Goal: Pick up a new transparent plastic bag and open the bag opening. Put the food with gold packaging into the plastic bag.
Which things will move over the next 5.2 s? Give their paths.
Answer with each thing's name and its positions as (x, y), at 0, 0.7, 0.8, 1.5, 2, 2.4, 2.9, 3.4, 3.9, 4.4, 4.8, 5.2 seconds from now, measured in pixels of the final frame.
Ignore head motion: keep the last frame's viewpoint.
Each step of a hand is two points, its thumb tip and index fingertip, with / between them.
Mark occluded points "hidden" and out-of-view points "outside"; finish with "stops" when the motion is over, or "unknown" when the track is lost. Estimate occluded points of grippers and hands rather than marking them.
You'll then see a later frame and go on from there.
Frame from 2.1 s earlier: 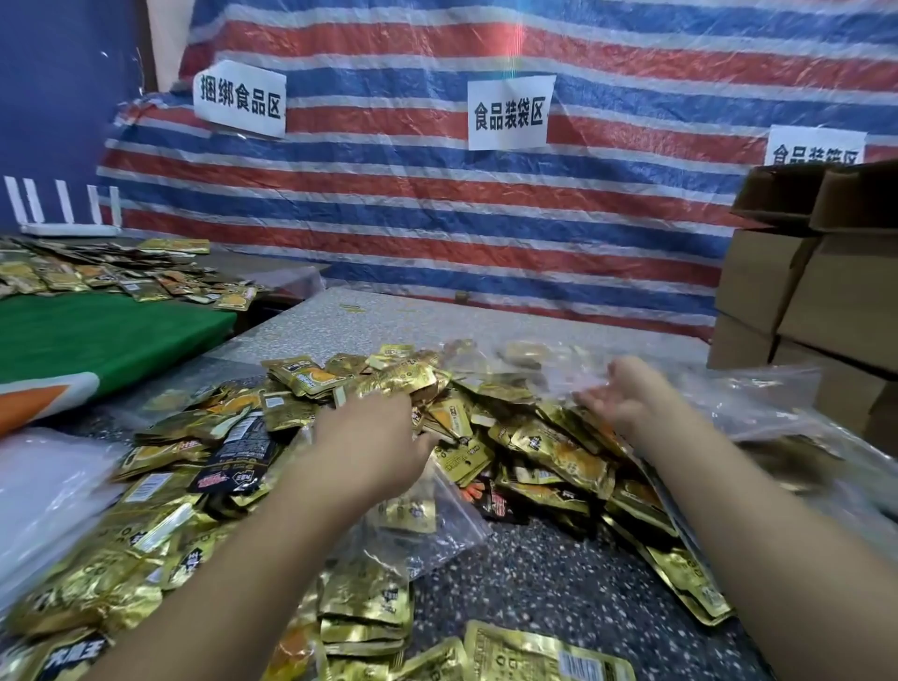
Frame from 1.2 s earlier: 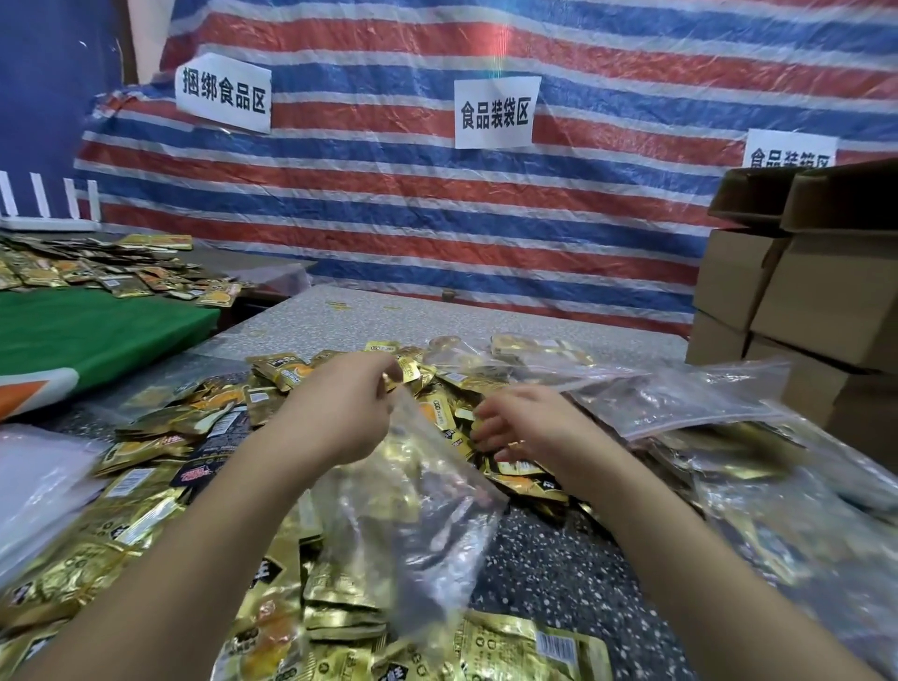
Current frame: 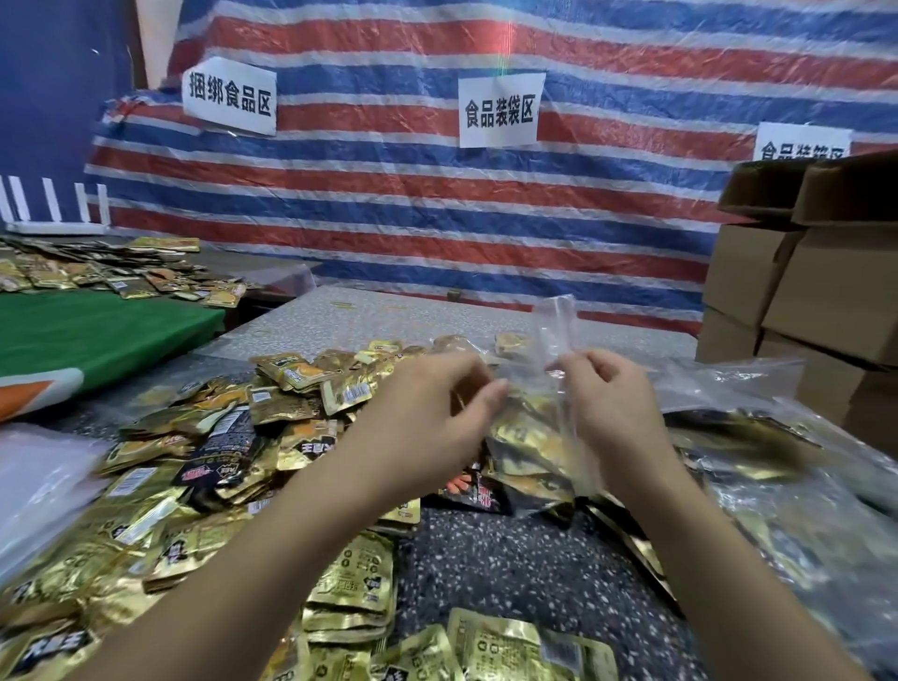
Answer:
transparent zip bag: (540, 421) (520, 489) (522, 492) (513, 434) (534, 444) (541, 455) (446, 444) (443, 479) (435, 485) (462, 481) (471, 481) (472, 478)
gold snack packet bundle with orange picture: (546, 447) (546, 447) (546, 447) (546, 447) (546, 447) (546, 447) (546, 447) (528, 443) (519, 437) (581, 314) (533, 273) (489, 367)
left hand: (508, 386)/(501, 411) (491, 402)/(473, 418) (498, 415)/(473, 432) (462, 380)/(457, 414) (512, 386)/(511, 381) (486, 442)/(477, 457) (394, 327)/(380, 357) (412, 320)/(375, 368) (417, 316)/(376, 373) (423, 355)/(404, 387) (429, 372)/(432, 385) (432, 358)/(427, 385)
right hand: (552, 356)/(536, 378) (488, 400)/(480, 416) (487, 402)/(478, 418) (507, 389)/(513, 415) (548, 386)/(548, 408) (547, 386)/(549, 404) (578, 384)/(568, 409) (507, 451)/(520, 427) (504, 458)/(506, 439) (584, 311)/(572, 309) (554, 281)/(529, 258) (506, 376)/(482, 356)

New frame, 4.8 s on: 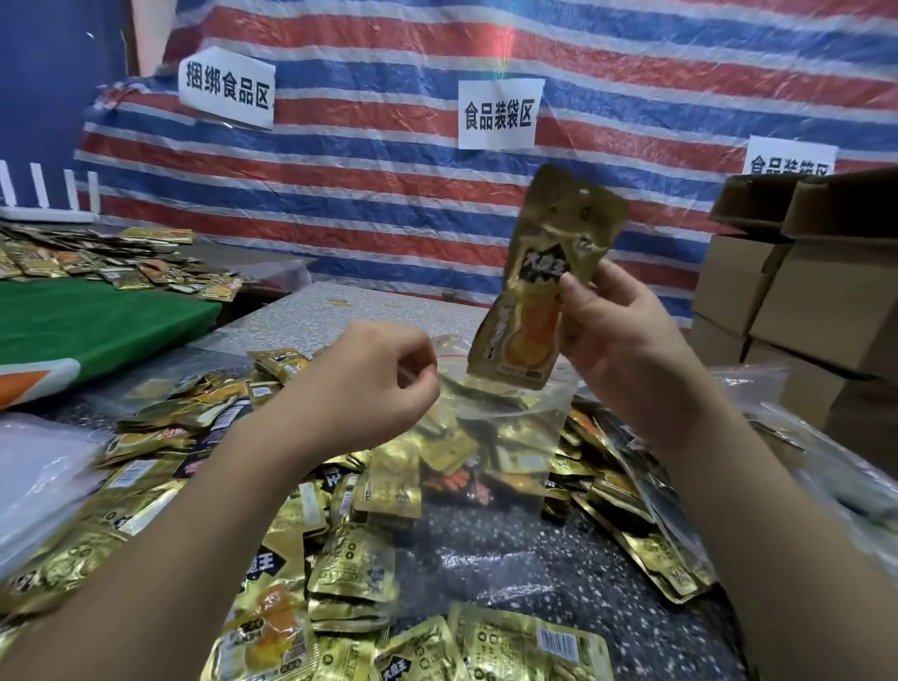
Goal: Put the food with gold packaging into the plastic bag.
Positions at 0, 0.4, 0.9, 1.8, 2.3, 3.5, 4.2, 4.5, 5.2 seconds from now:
transparent zip bag: (474, 477) (476, 474) (474, 456) (474, 388) (446, 419) (427, 396) (455, 421) (453, 422) (441, 426)
gold snack packet bundle with orange picture: (544, 278) (497, 368) (512, 362) (432, 458) (393, 507) (376, 475) (395, 494) stops
gold snack packet bundle with rubber band: (389, 477) (389, 477) (389, 477) (389, 477) hidden (433, 480) (594, 220) (566, 244) (509, 330)
left hand: (436, 370)/(438, 384) (439, 357)/(434, 383) (436, 331)/(452, 350) (407, 264)/(439, 290) (392, 254)/(420, 281) (366, 247)/(391, 274) (400, 269)/(417, 287) stops
right hand: (560, 285)/(536, 262) (510, 376)/(487, 356) (525, 370)/(507, 355) (541, 253)/(523, 297) (550, 268)/(539, 302) (425, 477)/(433, 489) (580, 234)/(562, 221) (549, 265)/(544, 248) (508, 369)/(503, 332)

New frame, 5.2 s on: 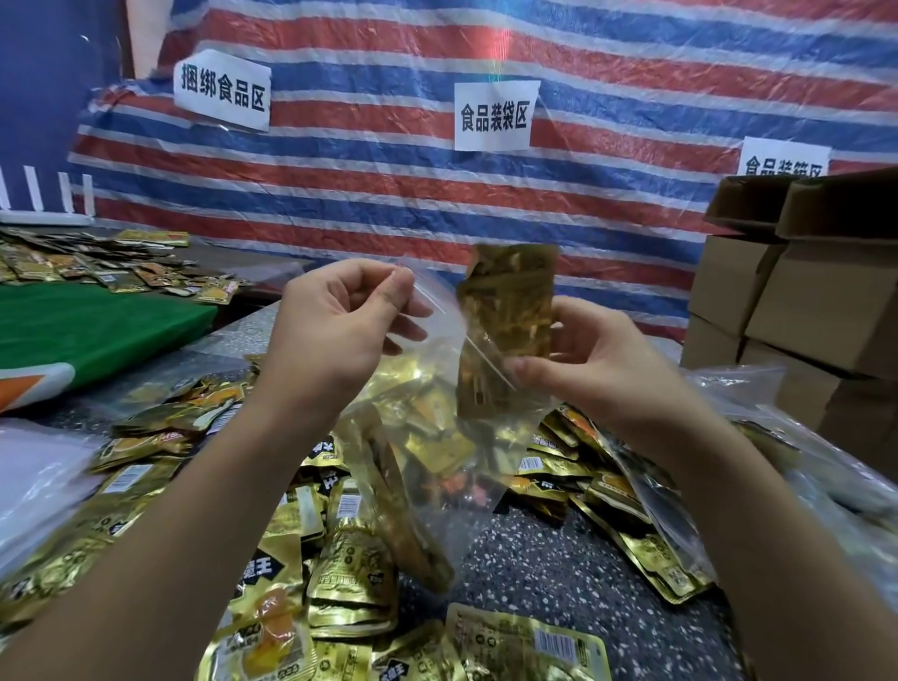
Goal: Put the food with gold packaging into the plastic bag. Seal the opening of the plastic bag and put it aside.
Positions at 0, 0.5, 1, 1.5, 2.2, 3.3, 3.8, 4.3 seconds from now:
transparent zip bag: (438, 428) (437, 410) (488, 411) (483, 441) (480, 444) (448, 424) stops
gold snack packet bundle with orange picture: (393, 498) (379, 495) (446, 510) (413, 520) (402, 518) (419, 524) (448, 506) (447, 508)
gold snack packet bundle with rubber band: (505, 331) (436, 450) (501, 446) (458, 491) (455, 493) (433, 485) (435, 480) (436, 475)
left hand: (402, 271)/(415, 285) (397, 262)/(422, 280) (397, 265)/(421, 292) (451, 289)/(475, 319) (451, 291)/(466, 316) (403, 262)/(421, 288) (409, 261)/(425, 288) (411, 263)/(430, 287)
right hand: (504, 371)/(499, 334) (509, 302)/(507, 350) (538, 294)/(539, 296) (464, 307)/(479, 333) (455, 306)/(462, 328) (539, 371)/(552, 397) (556, 386)/(566, 411) (563, 372)/(580, 397)

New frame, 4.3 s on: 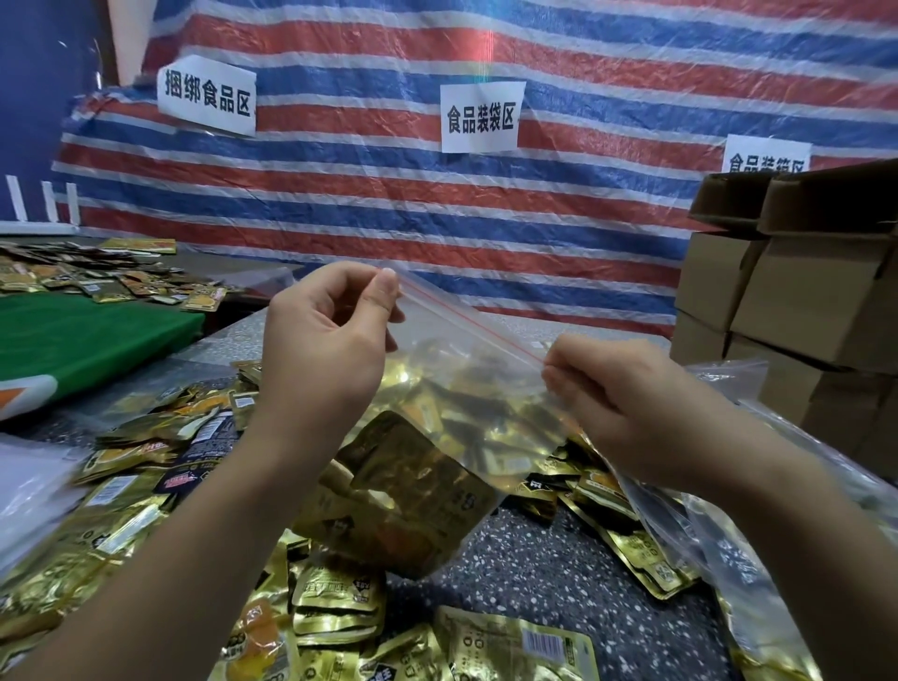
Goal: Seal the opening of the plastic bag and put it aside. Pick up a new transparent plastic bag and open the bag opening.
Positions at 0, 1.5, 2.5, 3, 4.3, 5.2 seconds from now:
transparent zip bag: (428, 425) (426, 424) (515, 321) (518, 372) stops
gold snack packet bundle with orange picture: (368, 522) (375, 524) (488, 299) (497, 357) stops
gold snack packet bundle with rubber band: (414, 480) (422, 485) (498, 310) (504, 362) stops
left hand: (387, 268)/(407, 292) (396, 273)/(410, 305) (406, 298)/(410, 294) (422, 309)/(431, 320) (363, 380)/(330, 432) (54, 488)/(40, 498)
right hand: (542, 373)/(560, 397) (472, 357)/(517, 383) (512, 327)/(508, 335) (537, 368)/(521, 371) (477, 385)/(481, 444) (460, 391)/(465, 472)

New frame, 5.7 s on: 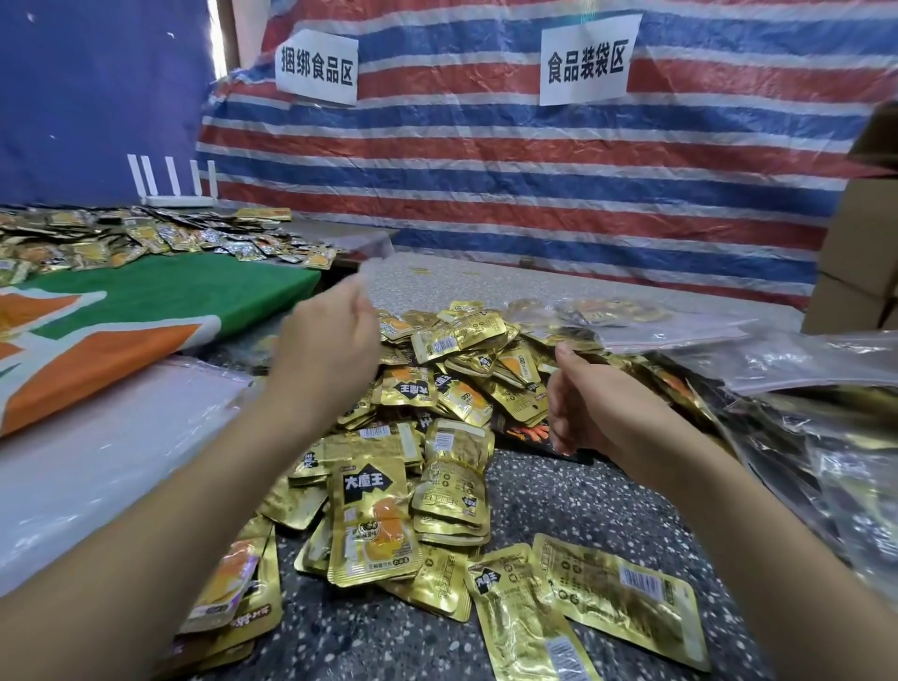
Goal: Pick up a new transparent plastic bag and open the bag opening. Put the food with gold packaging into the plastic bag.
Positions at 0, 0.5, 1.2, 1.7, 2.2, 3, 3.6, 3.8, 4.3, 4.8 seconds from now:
second transparent zip bag: (330, 358) (550, 430) (594, 409) (615, 402) (617, 425) (643, 383) (597, 396) (569, 383) (591, 347) (564, 339)
gold snack packet bundle with barcode: (452, 482) (452, 482) (452, 482) (452, 482) (452, 482) (452, 482) (452, 482) (452, 482) (451, 480) (511, 498)
left hand: (363, 289)/(372, 309) (598, 368)/(608, 356) (593, 353)/(586, 361) (603, 376)/(568, 382) (611, 397)/(572, 400) (652, 343)/(649, 319) (539, 314)/(538, 324) (519, 301)/(519, 314) (531, 270)/(520, 288) (511, 241)/(488, 301)
right hand: (551, 345)/(547, 415) (601, 326)/(577, 377) (593, 347)/(594, 359) (587, 362)/(582, 373) (592, 382)/(587, 393) (657, 334)/(660, 356) (651, 319)/(630, 359) (556, 418)/(563, 453) (424, 460)/(490, 476) (481, 476)/(500, 490)

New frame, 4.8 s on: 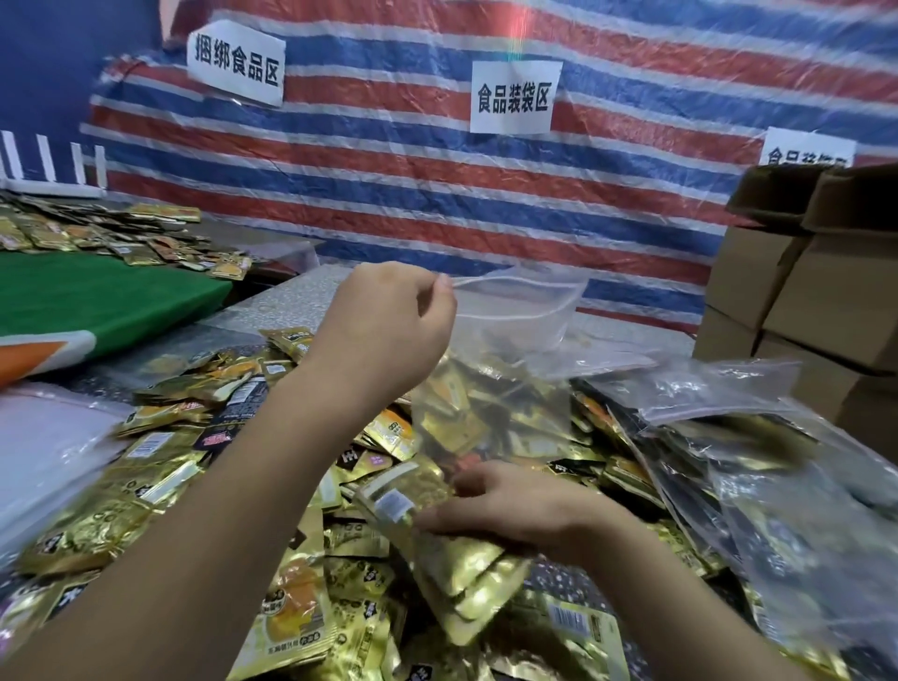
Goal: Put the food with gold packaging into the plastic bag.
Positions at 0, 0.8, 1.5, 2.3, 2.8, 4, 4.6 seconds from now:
second transparent zip bag: (498, 372) (512, 413) (494, 424) (494, 425) (508, 436) (530, 480) (524, 411)
gold snack packet bundle with barcode: (442, 545) (665, 267) (595, 340) (635, 297) (655, 296) (596, 439) (494, 487)
left hand: (445, 269)/(420, 330) (503, 340)/(503, 343) (514, 339)/(529, 346) (503, 336)/(521, 336) (498, 321)/(527, 298) (535, 335)/(549, 356) (473, 272)/(492, 297)
right hand: (409, 522)/(429, 533) (630, 306)/(647, 262) (565, 386)/(570, 327) (598, 329)/(610, 293) (616, 328)/(635, 288) (585, 455)/(576, 446) (671, 277)/(626, 330)

